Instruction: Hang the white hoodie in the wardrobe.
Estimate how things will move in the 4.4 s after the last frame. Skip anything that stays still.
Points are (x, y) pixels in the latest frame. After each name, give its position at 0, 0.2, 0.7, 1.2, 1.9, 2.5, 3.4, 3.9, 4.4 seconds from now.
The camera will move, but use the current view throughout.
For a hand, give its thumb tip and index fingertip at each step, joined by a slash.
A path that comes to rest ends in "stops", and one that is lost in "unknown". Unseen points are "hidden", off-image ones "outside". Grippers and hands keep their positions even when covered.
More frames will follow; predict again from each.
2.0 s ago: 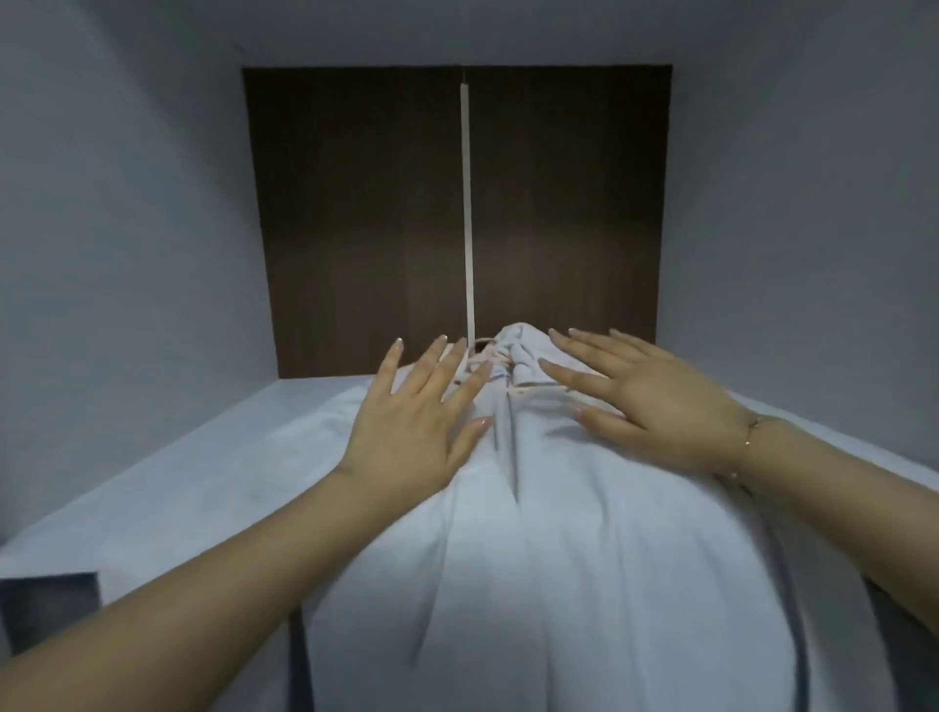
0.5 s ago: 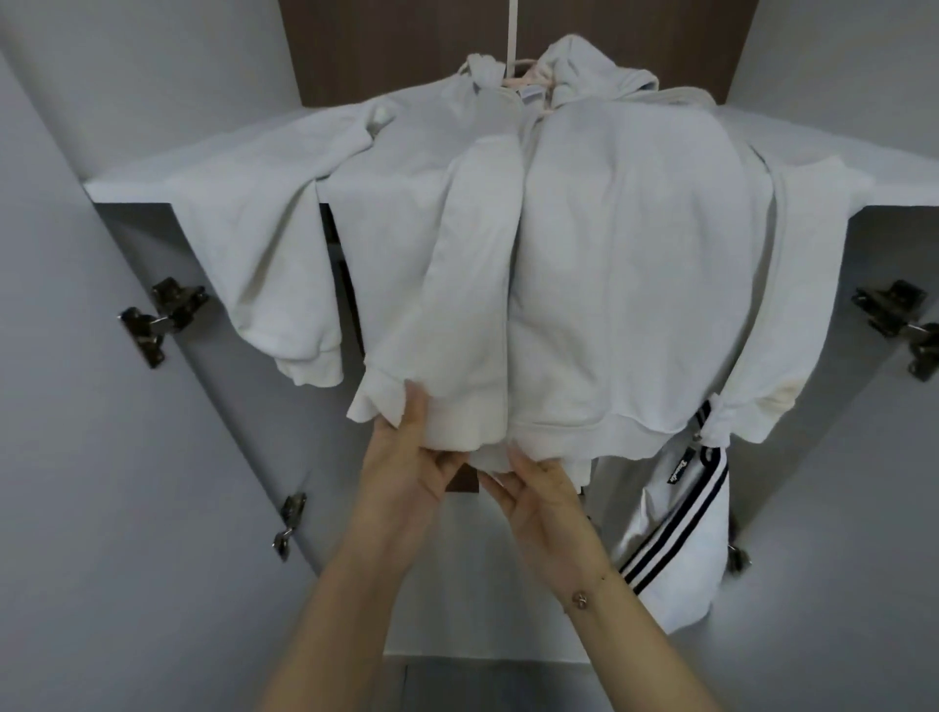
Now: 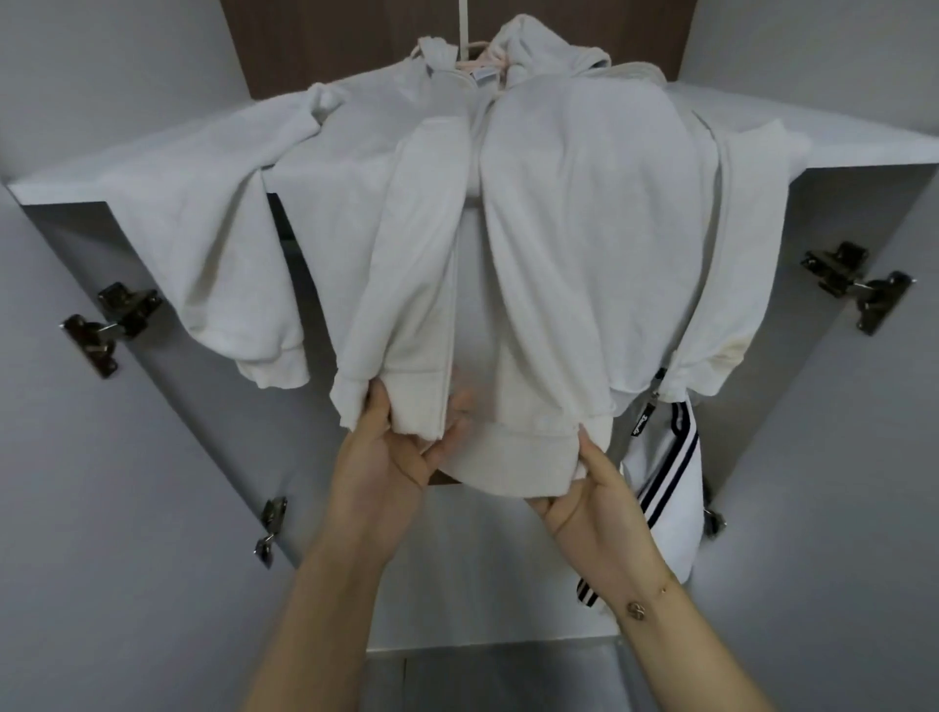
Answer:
white zip hoodie: (477, 250) (476, 254) (470, 247) (478, 251) (499, 254) (492, 262) (495, 238) (491, 241) (490, 244)
left hand: (385, 376)/(424, 360) (397, 369)/(438, 358) (427, 394)/(433, 364) (552, 412)/(535, 385) (576, 428)/(570, 419) (575, 435)/(573, 438) (532, 453)/(553, 412) (537, 379)/(530, 393) (553, 376)/(554, 386)
right hand: (577, 423)/(543, 402) (558, 435)/(525, 414) (692, 412)/(680, 413) (654, 412)/(646, 411) (613, 441)/(592, 433) (615, 440)/(592, 438) (575, 430)/(567, 440) (579, 438)/(570, 460) (574, 435)/(566, 457)

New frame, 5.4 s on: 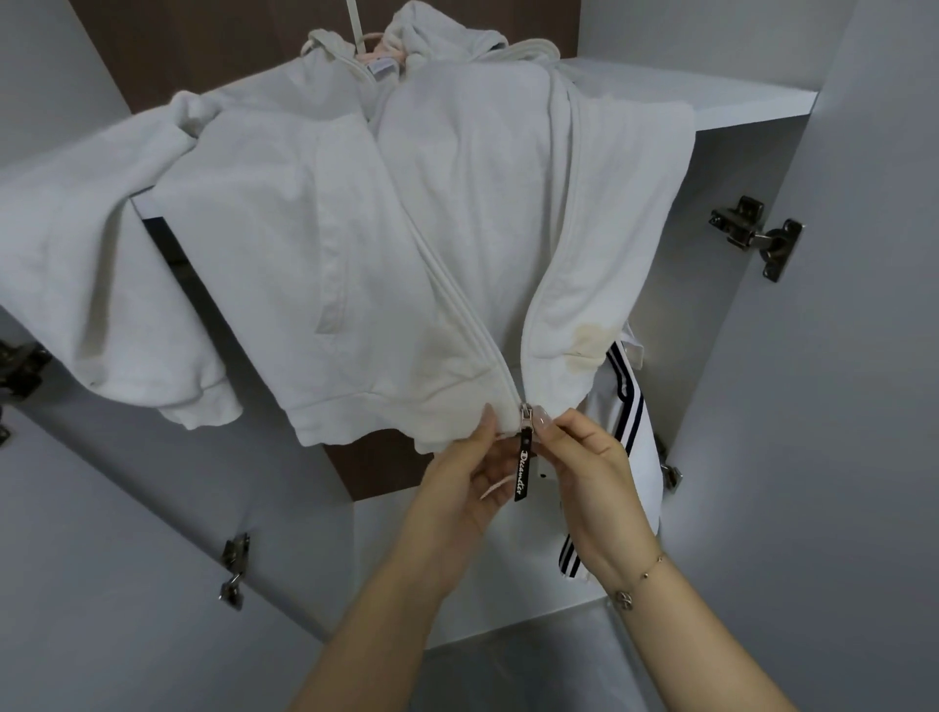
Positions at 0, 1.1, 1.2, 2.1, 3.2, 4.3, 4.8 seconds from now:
white zip hoodie: (411, 242) (412, 246) (414, 244) (415, 241) (422, 259) (419, 230) (417, 230)
left hand: (500, 412)/(526, 430) (493, 399)/(493, 397) (494, 379)/(496, 381) (523, 354)/(528, 363) (466, 110)/(461, 132) (397, 1)/(397, 21) (373, 37)/(385, 50)
right hand: (537, 416)/(527, 436) (530, 420)/(531, 454) (527, 421)/(535, 462) (532, 399)/(511, 414) (511, 326)/(571, 354) (408, 63)/(447, 70) (463, 145)/(511, 164)

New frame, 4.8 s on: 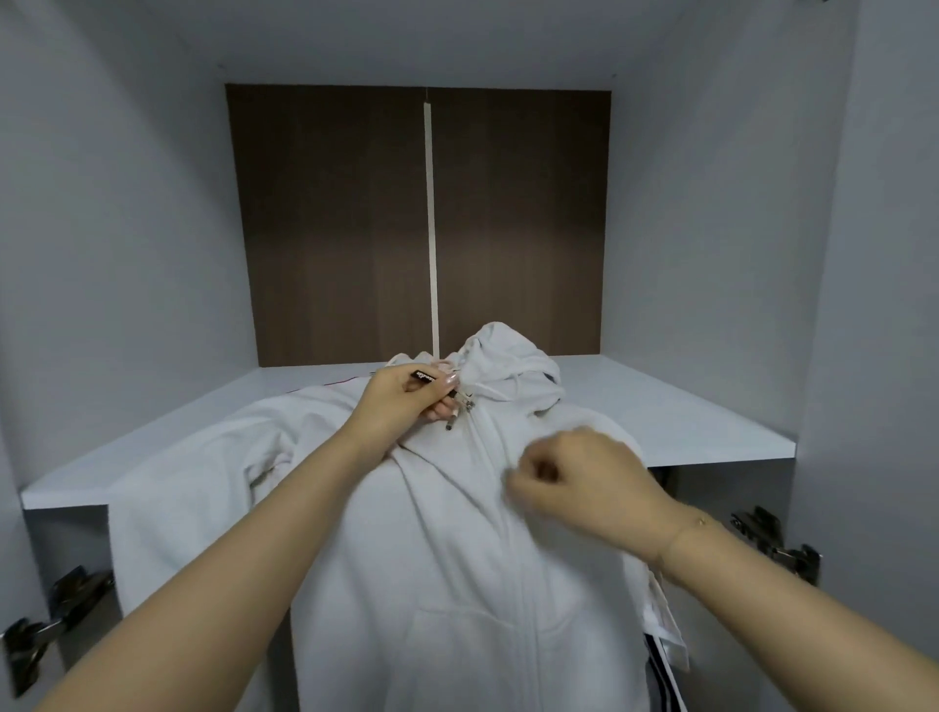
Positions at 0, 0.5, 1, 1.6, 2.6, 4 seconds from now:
white zip hoodie: (462, 529) (449, 520) (456, 514) (432, 504) (440, 504) outside
pink plastic hanger: (449, 384) (449, 384) (449, 384) (449, 384) (449, 384) (483, 640)
left hand: (451, 382)/(458, 391) (451, 381)/(456, 389) (454, 380)/(456, 389) (433, 359)/(438, 368) (405, 395)/(388, 403) (439, 710)/(419, 707)
right hand: (507, 473)/(544, 490) (564, 300)/(549, 337) (468, 412)/(534, 415) (467, 467)/(526, 474) (505, 386)/(525, 393) (419, 655)/outside

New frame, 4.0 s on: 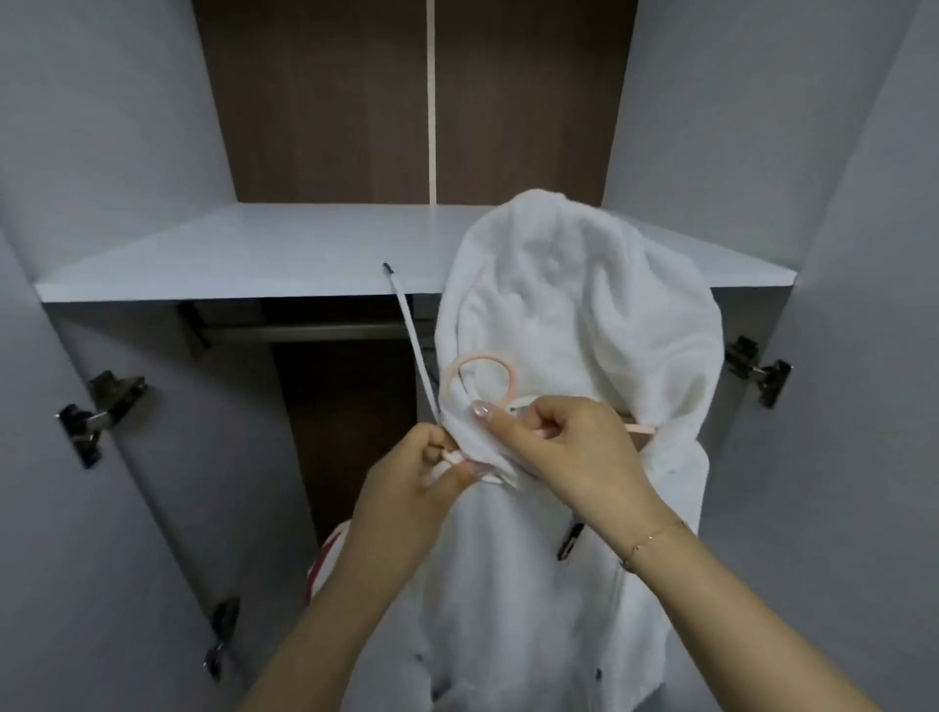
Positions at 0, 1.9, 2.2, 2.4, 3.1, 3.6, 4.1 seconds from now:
white zip hoodie: (543, 499) (428, 630) (428, 611) (424, 630) outside (542, 658) (481, 612)
pink plastic hanger: (521, 411) (517, 656) (454, 613) (436, 618) (548, 571) (637, 536) (510, 588)
left hand: (483, 461)/(466, 460) (398, 558)/(424, 559) (404, 507)/(410, 499) (390, 494)/(414, 499) outside (460, 627)/(489, 632) (389, 529)/(419, 533)
right hand: (478, 410)/(553, 456) (533, 565)/(526, 602) (519, 554)/(478, 562) (500, 567)/(494, 598) (591, 562)/(581, 592) (693, 581)/(658, 571) (595, 570)/(579, 584)

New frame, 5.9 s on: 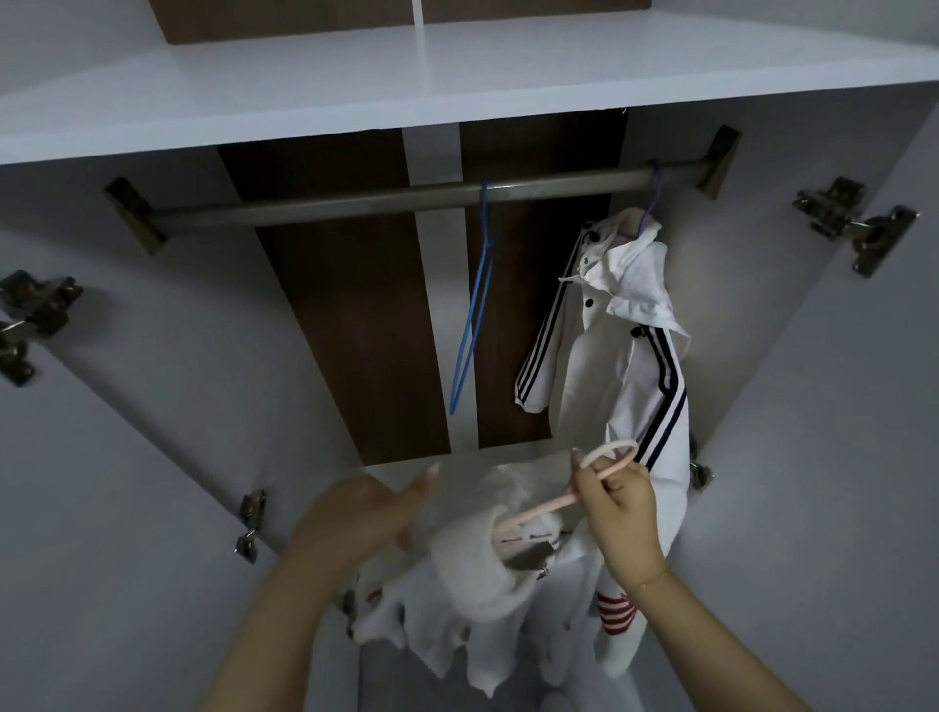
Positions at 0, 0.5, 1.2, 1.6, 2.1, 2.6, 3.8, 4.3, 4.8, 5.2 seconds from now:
white zip hoodie: (491, 580) (558, 583) (524, 558) (531, 574) (522, 552) (542, 563) (532, 605) (546, 575) (661, 530) (614, 390)
pink plastic hanger: (555, 504) (634, 534) (633, 565) (641, 569) (631, 564) (641, 558) (564, 489) (588, 449) (660, 368) (615, 222)
left hand: (437, 460)/(410, 541) (493, 531)/(507, 540) (428, 468)/(412, 462) (447, 443)/(507, 485) (419, 431)/(427, 426) (422, 441)/(431, 414) (534, 513)/(509, 473) (536, 451)/(534, 443) (505, 365)/(489, 344) (508, 352)/(505, 344)
right hand: (575, 464)/(576, 501) (649, 429)/(646, 493) (621, 468)/(623, 525) (629, 473)/(636, 525) (595, 471)/(608, 538) (616, 485)/(639, 546) (608, 502)/(591, 484) (639, 475)/(653, 496) (684, 401)/(714, 433) (620, 252)/(642, 282)

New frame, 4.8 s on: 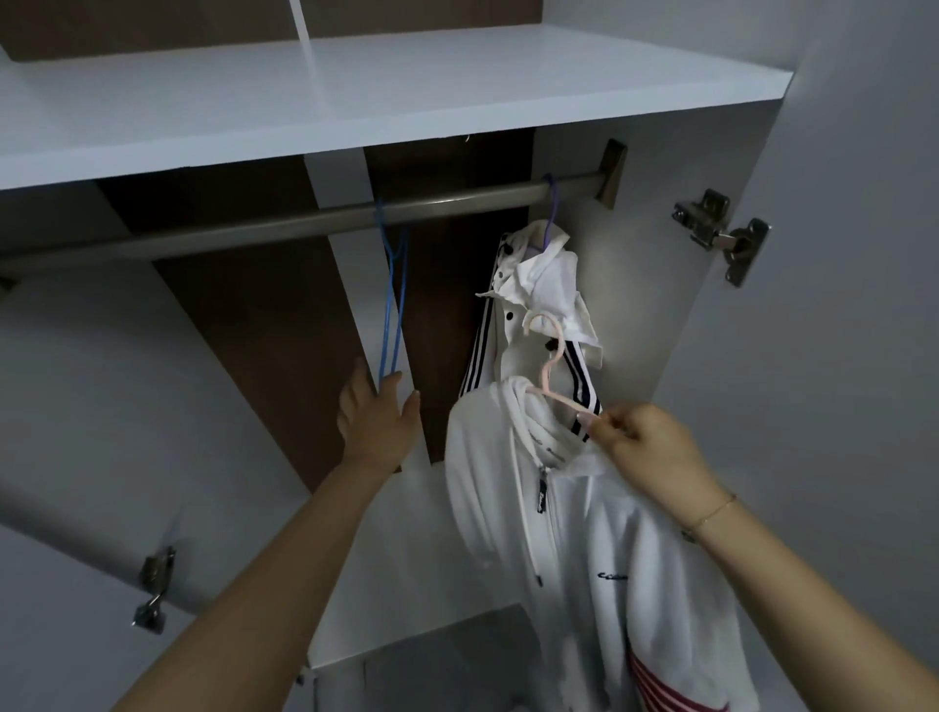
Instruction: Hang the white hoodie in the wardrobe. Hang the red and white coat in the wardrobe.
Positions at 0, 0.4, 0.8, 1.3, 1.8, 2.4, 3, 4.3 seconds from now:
white zip hoodie: (572, 551) (522, 409) (457, 364) (482, 415) (482, 415) (482, 415) hidden hidden
pink plastic hanger: (552, 391) (502, 242) (486, 244) (484, 258) (484, 258) hidden hidden hidden
left hand: (416, 391)/(400, 369) (418, 377)/(418, 367) (422, 384)/(420, 369) (435, 445)/(421, 387) outside/(558, 703) unknown
right hand: (586, 417)/(612, 449) (517, 270)/(537, 299) (476, 303)/(488, 304) (495, 430)/(526, 371) outside unknown

